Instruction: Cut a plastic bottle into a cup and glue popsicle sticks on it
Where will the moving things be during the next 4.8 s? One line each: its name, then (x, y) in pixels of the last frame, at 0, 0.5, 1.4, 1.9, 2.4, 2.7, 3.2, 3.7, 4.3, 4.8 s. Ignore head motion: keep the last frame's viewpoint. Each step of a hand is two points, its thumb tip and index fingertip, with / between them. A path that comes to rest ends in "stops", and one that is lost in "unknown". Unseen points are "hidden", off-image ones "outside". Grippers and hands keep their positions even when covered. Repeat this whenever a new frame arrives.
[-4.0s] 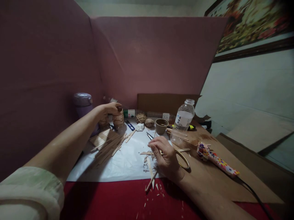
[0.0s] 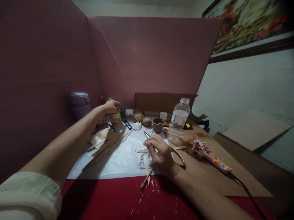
gold-handled scissors: (164, 148) (166, 148) (172, 155) (161, 166) stops
clear uncapped plastic bottle with white label: (179, 120) (179, 120) (179, 120) (179, 120) (176, 119) (178, 115) (159, 123) (158, 126) (160, 125) (163, 126)
left hand: (119, 112)/(121, 105) (120, 113)/(120, 107) (138, 117)/(136, 110) (142, 136)/(145, 129) (142, 139)/(146, 136) (142, 138)/(145, 134) (157, 143)/(152, 130) (157, 144)/(153, 133) (147, 133)/(148, 132) (129, 135)/(127, 136)
right hand: (146, 143)/(144, 148) (147, 143)/(144, 148) (155, 136)/(157, 143) (172, 119)/(191, 113) (164, 127)/(174, 123) (167, 123)/(177, 121) (156, 134)/(156, 126) (158, 129)/(155, 126) (158, 129)/(156, 126) (160, 128)/(159, 125)

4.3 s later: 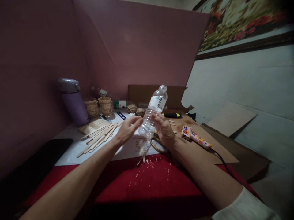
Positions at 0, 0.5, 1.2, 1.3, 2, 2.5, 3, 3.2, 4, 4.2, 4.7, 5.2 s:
clear uncapped plastic bottle with white label: (153, 111) (156, 111) (155, 112) (154, 113) (149, 116) (149, 117) (150, 119) (150, 120) (151, 120) (154, 118) (154, 121) (154, 121)
wooden popsicle stick: hidden hidden (133, 115) (135, 115) (140, 119) (143, 122) (144, 122) (144, 123) (146, 124) (149, 123) (150, 126) (150, 125)
left hand: (141, 119)/(142, 120) (123, 125)/(121, 126) (135, 120)/(133, 123) (137, 120)/(135, 123) (142, 123)/(140, 125) (146, 126)/(141, 128) (149, 127)/(142, 129) (150, 126)/(142, 129) (155, 126)/(145, 129) (152, 122)/(146, 123) (153, 129)/(151, 124) (153, 130)/(151, 125)
right hand: (152, 113)/(150, 112) (153, 113)/(152, 112) (153, 113)/(151, 114) (152, 113)/(150, 115) (152, 114)/(147, 119) (152, 114)/(147, 120) (150, 116)/(148, 120) (148, 117)/(148, 120) (145, 122)/(148, 120) (148, 121)/(149, 119) (149, 120)/(151, 119) (150, 120)/(150, 119)

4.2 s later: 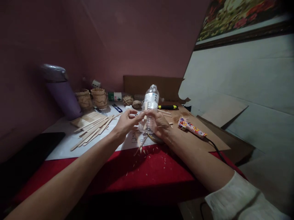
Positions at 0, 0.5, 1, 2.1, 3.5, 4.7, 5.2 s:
left hand: (148, 113)/(142, 115) (149, 121)/(148, 116) (149, 121)/(147, 117) (145, 115)/(144, 115) (149, 123)/(146, 115) (146, 118)/(142, 110) (146, 119)/(143, 112)
right hand: (144, 112)/(146, 110) (146, 111)/(147, 111) (146, 111)/(147, 111) (147, 109)/(149, 108) (148, 106)/(147, 105) (142, 110)/(141, 108) (147, 104)/(143, 109)

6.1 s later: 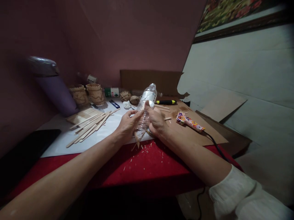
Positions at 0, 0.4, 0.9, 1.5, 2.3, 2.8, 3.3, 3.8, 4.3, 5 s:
clear uncapped plastic bottle with white label: (145, 109) (144, 107) (144, 109) (144, 108) (144, 103) (142, 103) (142, 104) (136, 102) stops
wooden popsicle stick: (142, 111) (140, 111) (141, 113) (141, 111) (143, 115) (141, 116) (138, 120) (133, 112) stops
left hand: (146, 109)/(140, 112) (146, 110)/(139, 112) (147, 116)/(141, 111) (145, 115)/(142, 112) (146, 116)/(140, 111) (144, 113)/(138, 112) (143, 111)/(137, 114) (137, 106)/(134, 108) (137, 106)/(133, 107) (137, 106)/(134, 106)
right hand: (144, 98)/(145, 106) (139, 101)/(142, 104) (140, 103)/(143, 106) (141, 99)/(142, 105) (141, 102)/(142, 104) (140, 101)/(140, 105) (138, 102)/(138, 106) (138, 102)/(136, 102) (137, 106)/(136, 101) (137, 107)/(136, 101)

